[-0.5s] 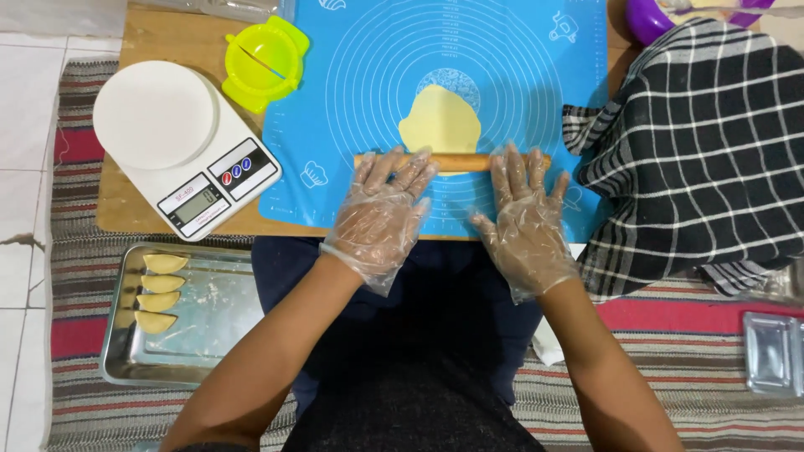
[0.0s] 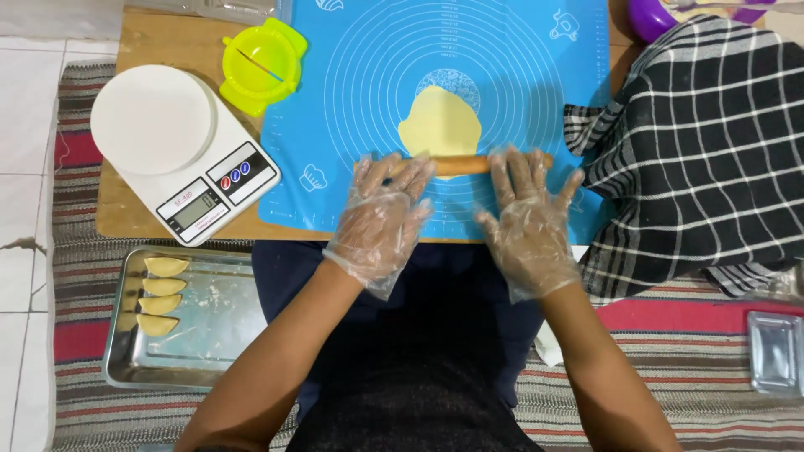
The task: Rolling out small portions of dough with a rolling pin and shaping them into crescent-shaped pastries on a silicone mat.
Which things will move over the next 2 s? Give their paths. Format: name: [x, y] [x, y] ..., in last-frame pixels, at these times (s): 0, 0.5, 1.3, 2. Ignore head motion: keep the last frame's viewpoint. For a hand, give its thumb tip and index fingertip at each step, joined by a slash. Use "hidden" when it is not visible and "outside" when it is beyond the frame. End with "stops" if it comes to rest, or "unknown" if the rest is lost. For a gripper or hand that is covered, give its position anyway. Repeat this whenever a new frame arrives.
wooden rolling pin: [454, 164] [444, 107] [454, 160] [455, 194]
left hand: [430, 205]/[431, 165] [419, 68]/[408, 36] [431, 202]/[424, 154] [425, 250]/[428, 210]
right hand: [472, 218]/[495, 160] [466, 72]/[477, 38] [470, 202]/[490, 149] [473, 237]/[489, 188]

